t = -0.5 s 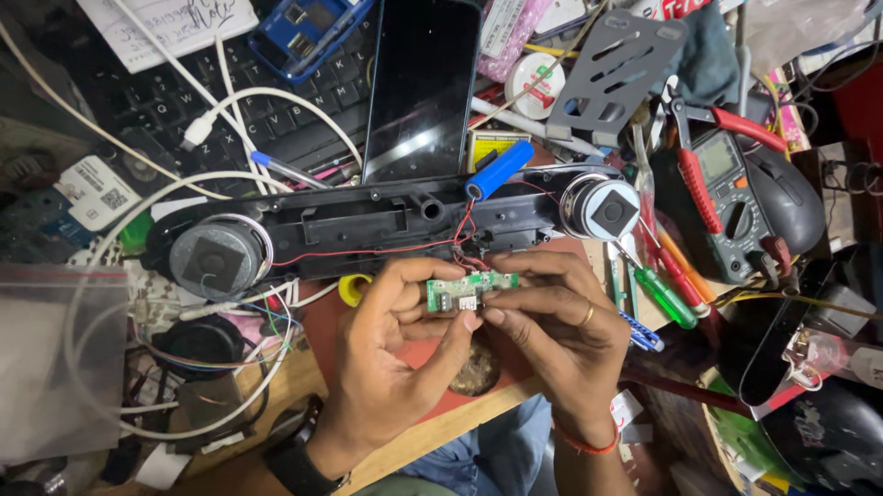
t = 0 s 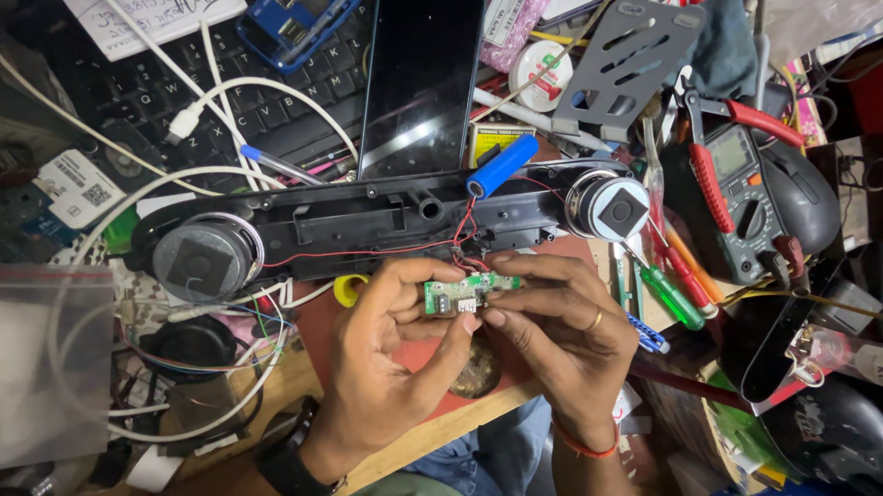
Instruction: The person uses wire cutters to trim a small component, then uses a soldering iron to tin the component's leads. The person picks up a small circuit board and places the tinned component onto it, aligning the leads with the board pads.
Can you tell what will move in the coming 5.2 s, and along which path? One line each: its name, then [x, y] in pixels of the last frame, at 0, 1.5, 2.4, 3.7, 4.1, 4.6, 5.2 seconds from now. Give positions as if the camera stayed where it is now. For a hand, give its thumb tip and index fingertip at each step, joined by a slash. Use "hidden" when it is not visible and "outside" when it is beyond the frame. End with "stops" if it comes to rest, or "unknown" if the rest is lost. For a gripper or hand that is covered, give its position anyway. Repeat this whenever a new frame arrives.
blue-handled craft knife: [644, 333] [606, 348] [612, 419] [613, 415] stops
right hand: [492, 317]/[498, 296] [585, 355]/[608, 315] [485, 320]/[500, 311] [487, 317]/[499, 310] [489, 321]/[498, 311] [488, 316]/[501, 304] [487, 315]/[502, 302]

